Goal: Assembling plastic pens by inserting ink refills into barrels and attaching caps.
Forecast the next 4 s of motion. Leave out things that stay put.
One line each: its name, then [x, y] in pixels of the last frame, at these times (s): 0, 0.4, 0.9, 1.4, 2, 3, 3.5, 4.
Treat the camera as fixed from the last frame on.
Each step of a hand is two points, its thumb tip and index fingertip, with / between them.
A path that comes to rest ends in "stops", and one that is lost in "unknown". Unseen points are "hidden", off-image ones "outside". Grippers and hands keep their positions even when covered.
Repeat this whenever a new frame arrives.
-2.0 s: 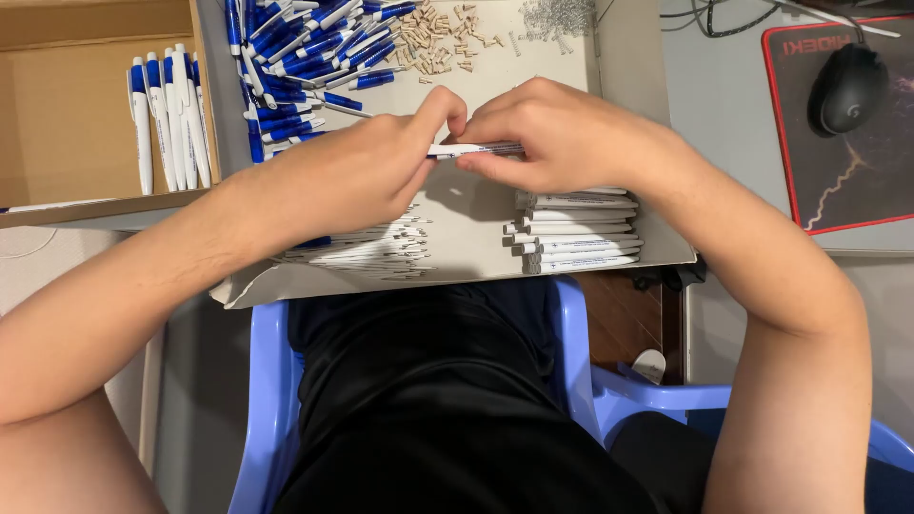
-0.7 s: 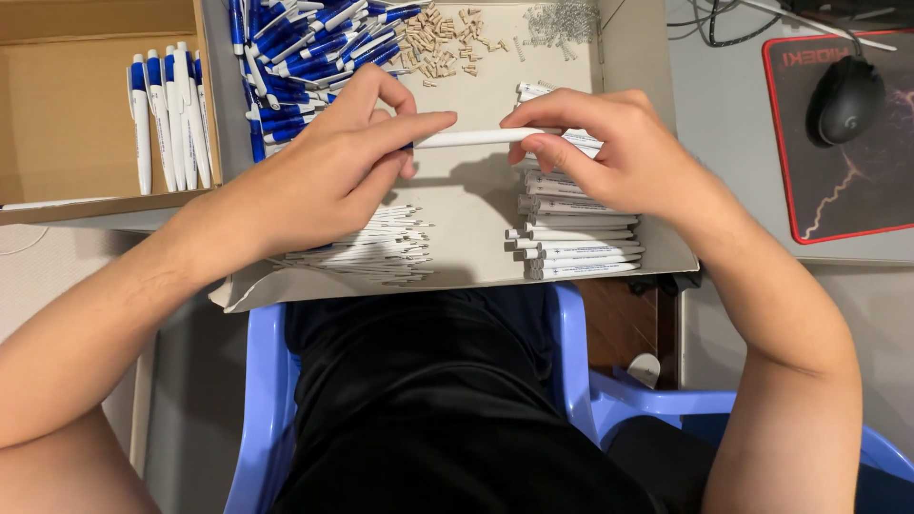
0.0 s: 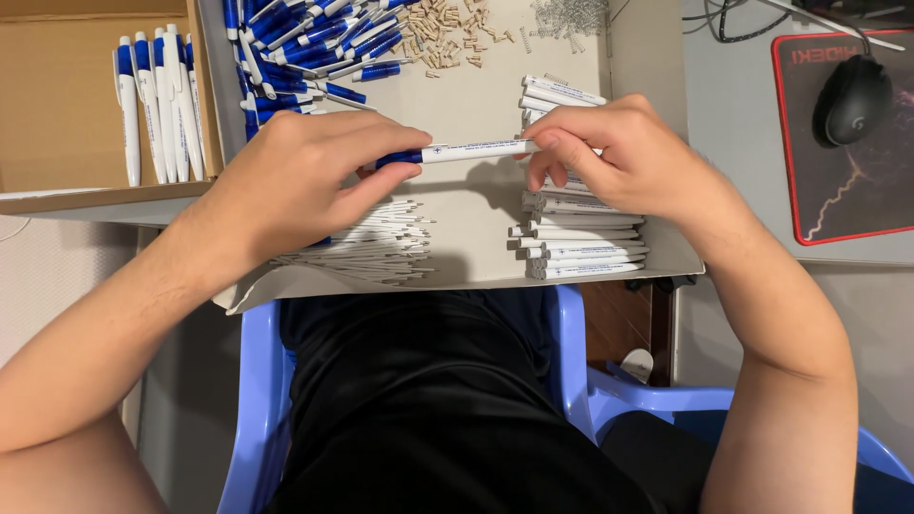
assembled white pen with blue cap: [464, 151] [470, 148] [475, 157] [475, 166] stops
left hand: [412, 168]/[424, 143] [414, 167]/[425, 145] [418, 176]/[428, 151] [421, 183]/[432, 161] stops
right hand: [542, 138]/[533, 159] [535, 148]/[518, 148] [526, 172]/[514, 140] [529, 164]/[526, 170] [529, 170]/[519, 167] [526, 181]/[519, 162] [527, 169]/[531, 182] [528, 172]/[522, 164]

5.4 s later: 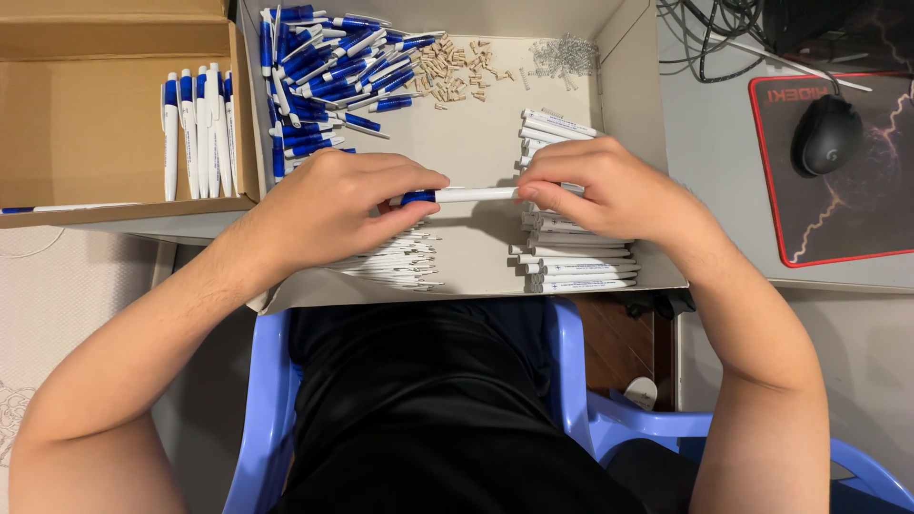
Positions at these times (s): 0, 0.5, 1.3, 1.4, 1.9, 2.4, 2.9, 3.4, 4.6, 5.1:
assembled white pen with blue cap: [478, 194] [476, 192] [478, 191] [479, 187] [228, 3] [157, 92] [224, 126] [191, 133] stops
left hand: [433, 210]/[444, 188] [433, 209]/[446, 185] [432, 208]/[447, 183] [433, 203]/[445, 180] [102, 39]/[117, 56] [138, 34]/[115, 36] [221, 87]/[201, 66] [224, 103]/[185, 62] [362, 215]/[356, 227] [376, 200]/[368, 219]
right hand: [524, 190]/[523, 203] [523, 195]/[520, 200] [524, 193]/[543, 215] [527, 189]/[550, 218] [543, 166]/[520, 188] [576, 110]/[552, 147] [561, 141]/[557, 148] [566, 131]/[561, 138] [536, 79]/[546, 87] [549, 56]/[580, 62]

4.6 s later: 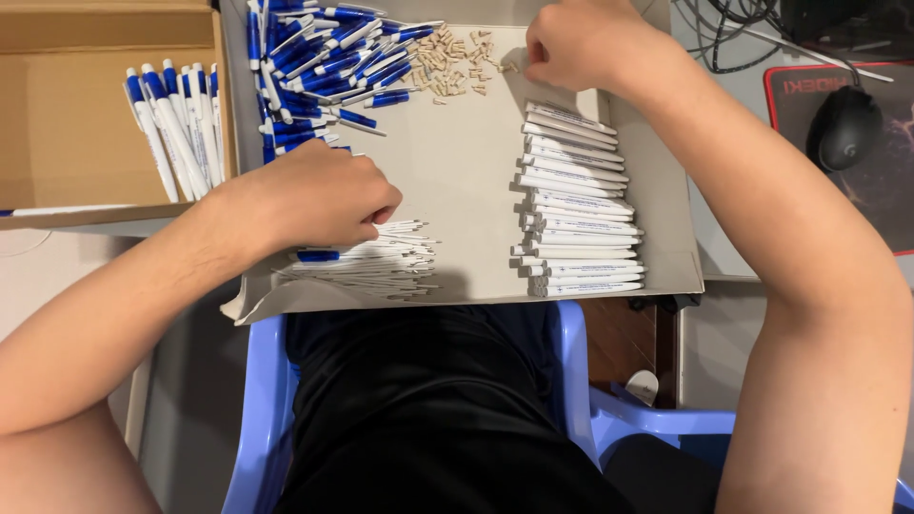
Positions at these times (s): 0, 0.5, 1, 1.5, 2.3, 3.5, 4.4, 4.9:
thin white ink refill: hidden [397, 217] [437, 154] [446, 165] [444, 169] [445, 160] stops
small metal spring: hidden hidden hidden [501, 144] [480, 152] [481, 142] [480, 142] [470, 154]
left hand: [357, 215]/[351, 228] [371, 200]/[363, 220] [414, 170]/[421, 171] [421, 179]/[427, 177] [421, 180]/[429, 178] [421, 175]/[429, 173] [423, 175]/[430, 173] [435, 160]/[431, 165]
right hand: [539, 70]/[549, 78] [553, 45]/[585, 51] [548, 85]/[549, 96] [527, 124]/[521, 129] [495, 145]/[496, 140] [495, 134]/[493, 131] [499, 130]/[495, 132] [478, 166]/[469, 156]

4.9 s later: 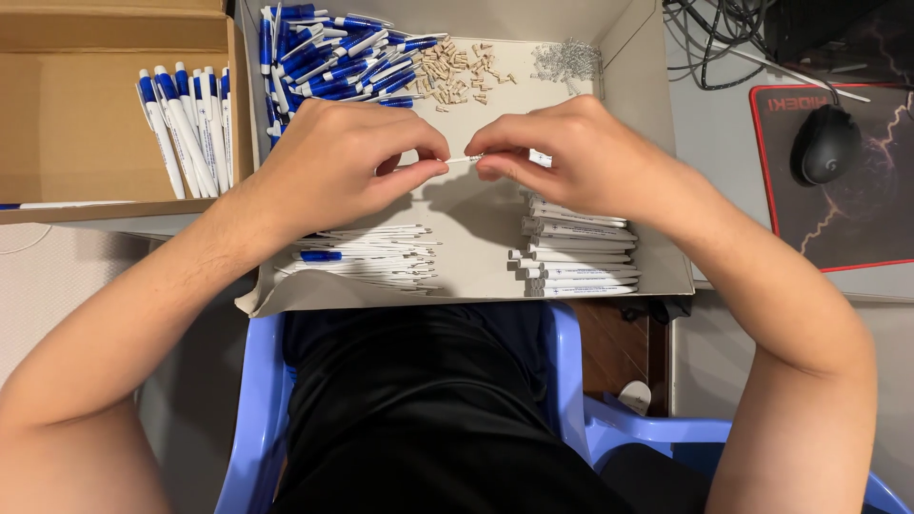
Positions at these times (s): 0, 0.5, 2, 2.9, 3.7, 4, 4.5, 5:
thin white ink refill: [451, 161] [475, 131] [415, 139] [433, 141] [444, 137] hidden hidden hidden
small metal spring: [474, 157] hidden [444, 125] [465, 135] hidden hidden hidden hidden
white pen barrel: hidden hidden hidden [535, 144] [466, 148] [467, 164] stops
left hand: [440, 163]/[437, 167] [401, 104]/[397, 98] [400, 144]/[405, 146] [414, 143]/[415, 149] [446, 148]/[461, 105] [417, 133]/[428, 72] [370, 135]/[376, 123] [353, 132]/[371, 145]
right hand: [481, 169]/[473, 159] [516, 130]/[517, 140] [553, 116]/[549, 121] [520, 151]/[515, 142] [471, 160]/[463, 150] [475, 159]/[464, 148] [472, 166]/[472, 154] [472, 167]/[472, 156]

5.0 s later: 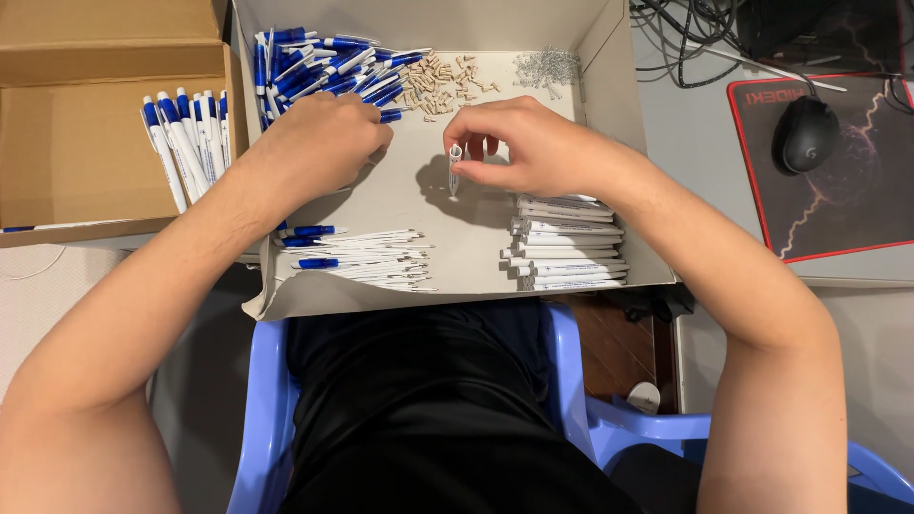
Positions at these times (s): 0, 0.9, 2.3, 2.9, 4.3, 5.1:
white pen barrel: [454, 171] [449, 174] [437, 191] [433, 194] [451, 187] [449, 191]
small beige plastic plunger: hidden hidden hidden [535, 42] [470, 162] [456, 182]
left hand: [346, 144]/[363, 156] [404, 168]/[438, 148] [434, 198]/[438, 184] [437, 200]/[440, 184] [450, 196]/[446, 186] [450, 197]/[433, 193]
right hand: [456, 170]/[455, 159] [450, 181]/[456, 175] [481, 102]/[489, 109] [536, 42]/[554, 72] [475, 160]/[462, 161] [456, 182]/[458, 179]

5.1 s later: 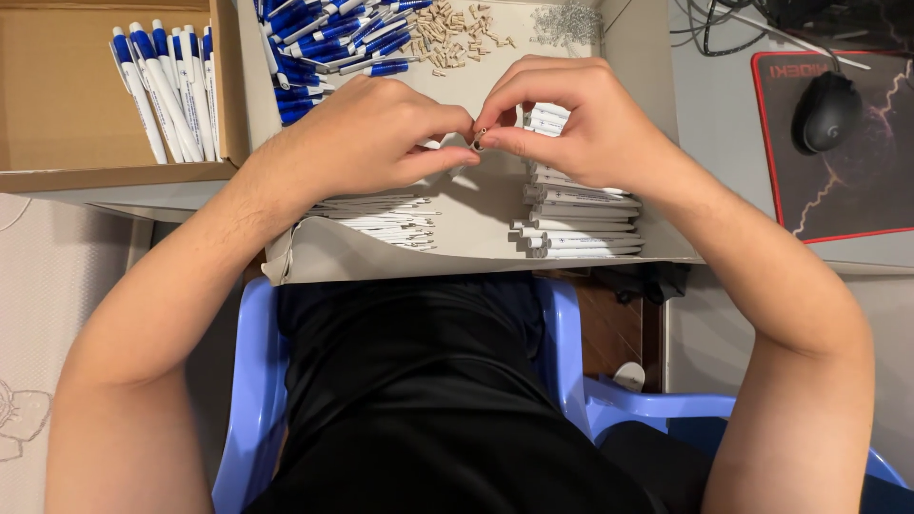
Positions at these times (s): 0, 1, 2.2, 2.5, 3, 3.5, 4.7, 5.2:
white pen barrel: [466, 151] [463, 162] [469, 158] [509, 123] [535, 113] [534, 119] [536, 129] [533, 129]
small beige plastic plunger: [480, 137] [479, 145] [483, 140] [493, 100] [490, 107] [487, 119] [482, 130] hidden
blue pen cap with white clip: hidden hidden hidden hidden hidden [443, 119] [457, 113] [473, 118]
left hand: [467, 158]/[446, 153] [467, 158]/[453, 149] [412, 130]/[442, 92] [422, 86]/[485, 51] [408, 130]/[491, 72] [450, 138]/[460, 99] [465, 131]/[472, 116] [479, 137]/[487, 112]
right hand: [479, 137]/[483, 133] [482, 145]/[477, 140] [491, 143]/[495, 137] [500, 104]/[499, 108] [498, 106]/[489, 109] [499, 119]/[492, 118] [498, 133]/[497, 130] [492, 137]/[487, 127]

